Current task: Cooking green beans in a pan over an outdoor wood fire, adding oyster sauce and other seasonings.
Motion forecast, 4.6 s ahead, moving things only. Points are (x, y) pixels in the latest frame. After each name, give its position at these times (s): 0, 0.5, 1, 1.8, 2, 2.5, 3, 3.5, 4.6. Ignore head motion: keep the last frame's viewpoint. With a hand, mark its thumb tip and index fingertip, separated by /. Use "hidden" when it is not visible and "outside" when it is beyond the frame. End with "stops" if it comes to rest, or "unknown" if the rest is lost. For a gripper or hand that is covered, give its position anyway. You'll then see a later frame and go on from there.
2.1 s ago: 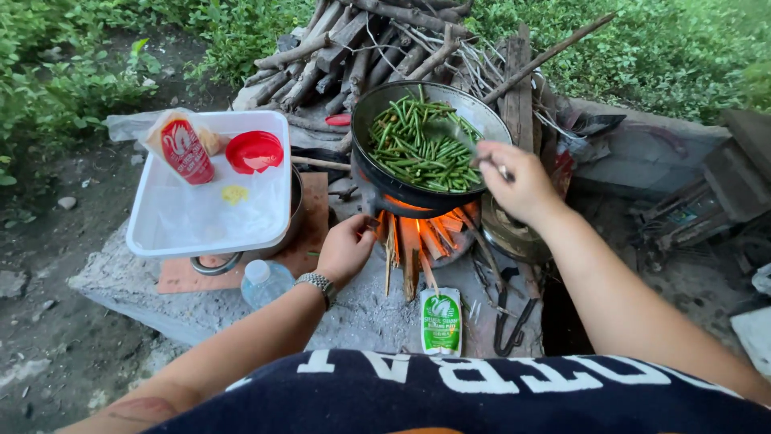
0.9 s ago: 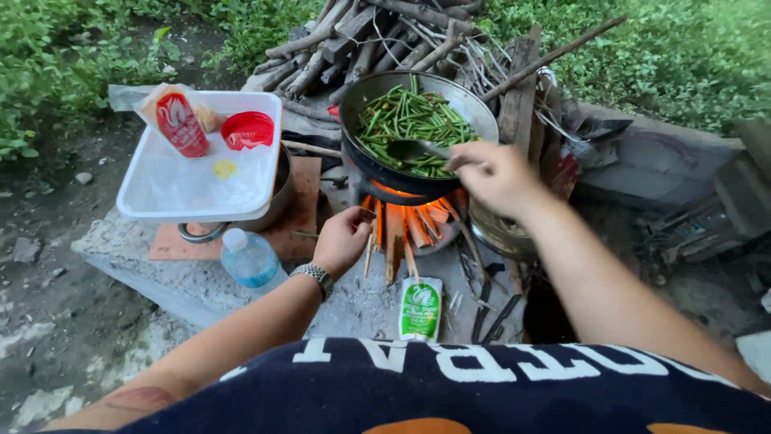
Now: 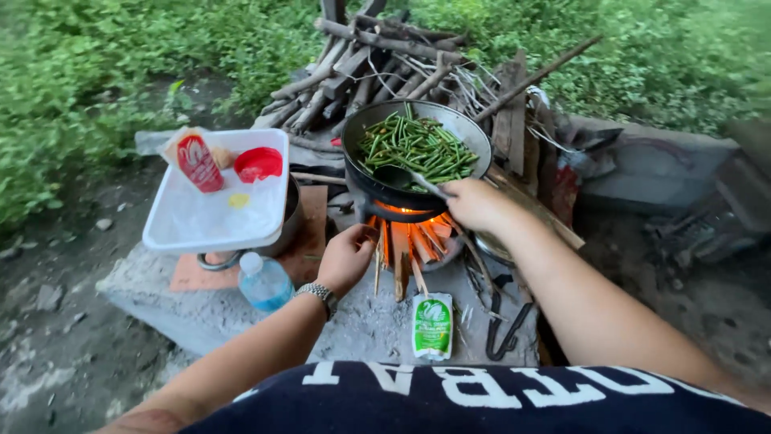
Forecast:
metal ladle: (413, 180) (411, 156) (418, 150) (407, 155) (401, 157) (415, 172) (415, 174) (414, 176) (418, 171)
red oyster sauce pouch: (195, 162) (195, 162) (200, 155) (305, 109) (345, 131) (373, 140) (375, 144) (375, 142) (319, 123)
left hand: (368, 240)/(373, 233) (316, 209)/(321, 203) (195, 161)/(163, 161) (290, 80)/(286, 92) (339, 103)/(329, 114) (377, 123)/(369, 124) (380, 132)/(372, 129) (376, 131)/(372, 127) (310, 98)/(303, 107)
right hand: (451, 197)/(438, 187) (439, 181)/(428, 168) (439, 193)/(443, 180) (432, 183)/(423, 173) (431, 182)/(423, 175) (442, 185)/(435, 183) (441, 187)/(435, 186) (442, 188)/(435, 188) (444, 178)/(441, 183)

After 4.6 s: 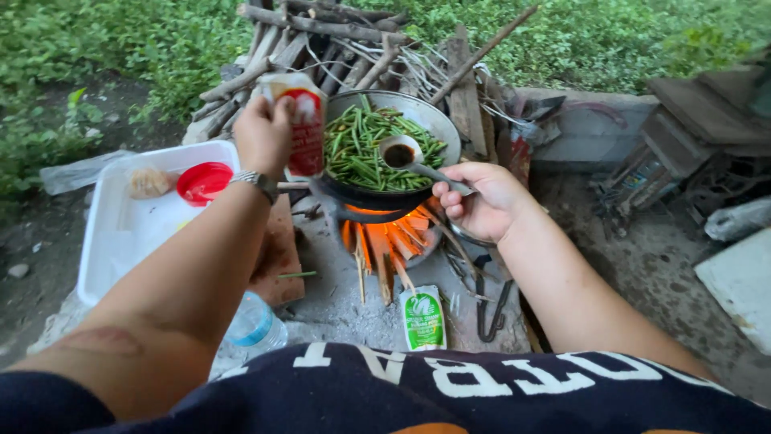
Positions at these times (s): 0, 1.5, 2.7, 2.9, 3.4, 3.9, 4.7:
metal ladle: (419, 166) (392, 151) (417, 156) (433, 142) (441, 117) (429, 131) (429, 137)
red oyster sauce pouch: (301, 127) (304, 123) (339, 117) (300, 103) (164, 141) (130, 173) (137, 183)
left hand: (288, 101)/(280, 110) (299, 97)/(290, 95) (340, 93)/(331, 92) (283, 80)/(271, 89) (144, 124)/(134, 141) (105, 159)/(101, 174) (104, 192)/(74, 181)
right hand: (448, 170)/(445, 175) (435, 174)/(420, 166) (457, 164)/(451, 171) (457, 151)/(457, 156) (452, 171)/(451, 141) (438, 195)/(438, 162) (436, 207)/(437, 174)

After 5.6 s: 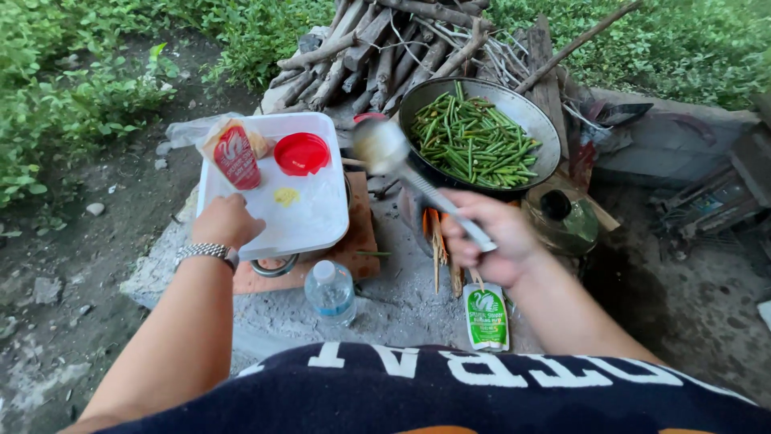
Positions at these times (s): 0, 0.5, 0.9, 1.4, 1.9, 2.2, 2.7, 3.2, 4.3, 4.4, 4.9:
metal ladle: (412, 177) (322, 194) (323, 197) (320, 203) (323, 199) (318, 193) (321, 195) (331, 196) (528, 82) (538, 67) (502, 134)
yellow seasoning lump: (286, 197) (286, 197) (286, 197) (291, 198) (290, 192) (291, 189) (292, 191) (295, 182) (509, 68) (520, 47) hidden
left hand: (259, 223)/(241, 204) (270, 205)/(259, 200) (273, 201)/(268, 200) (282, 188)/(283, 198) (269, 192)/(265, 192) (266, 197)/(263, 184) (264, 200)/(268, 187) (261, 197)/(263, 183) (372, 188)/(369, 179) (367, 190)/(363, 181) (355, 187)/(355, 181)
right hand: (461, 209)/(433, 193) (344, 229)/(336, 225) (340, 228)/(336, 227) (333, 231)/(331, 233) (343, 226)/(341, 225) (346, 236)/(333, 227) (347, 237)/(336, 228) (368, 214)/(361, 216) (547, 144)/(539, 129) (546, 142)/(541, 132) (524, 178)/(517, 166)

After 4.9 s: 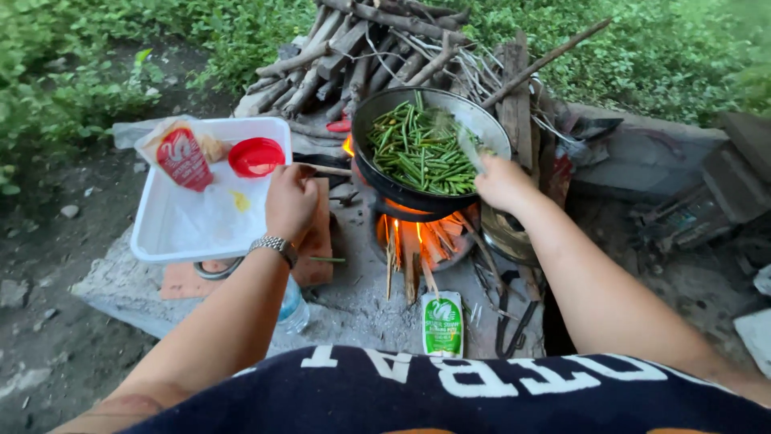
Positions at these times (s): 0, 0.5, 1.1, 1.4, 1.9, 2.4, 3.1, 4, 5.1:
metal ladle: (460, 136) (474, 128) (267, 185) (270, 188) (268, 195) (273, 195) (284, 166) (460, 72) (469, 141)
left hand: (309, 181)/(311, 175) (248, 160)/(249, 152) (236, 190)/(214, 187) (239, 192)/(233, 191) (245, 186)/(241, 183) (241, 186)/(237, 181) (225, 171)/(215, 163) (343, 185)/(339, 180) (337, 191)/(336, 184)
right hand: (480, 180)/(476, 169) (483, 171)/(477, 161) (295, 220)/(289, 201) (289, 223)/(280, 219) (286, 219)/(283, 220) (291, 209)/(291, 210) (332, 178)/(328, 182) (477, 145)/(467, 127) (492, 178)/(488, 177)

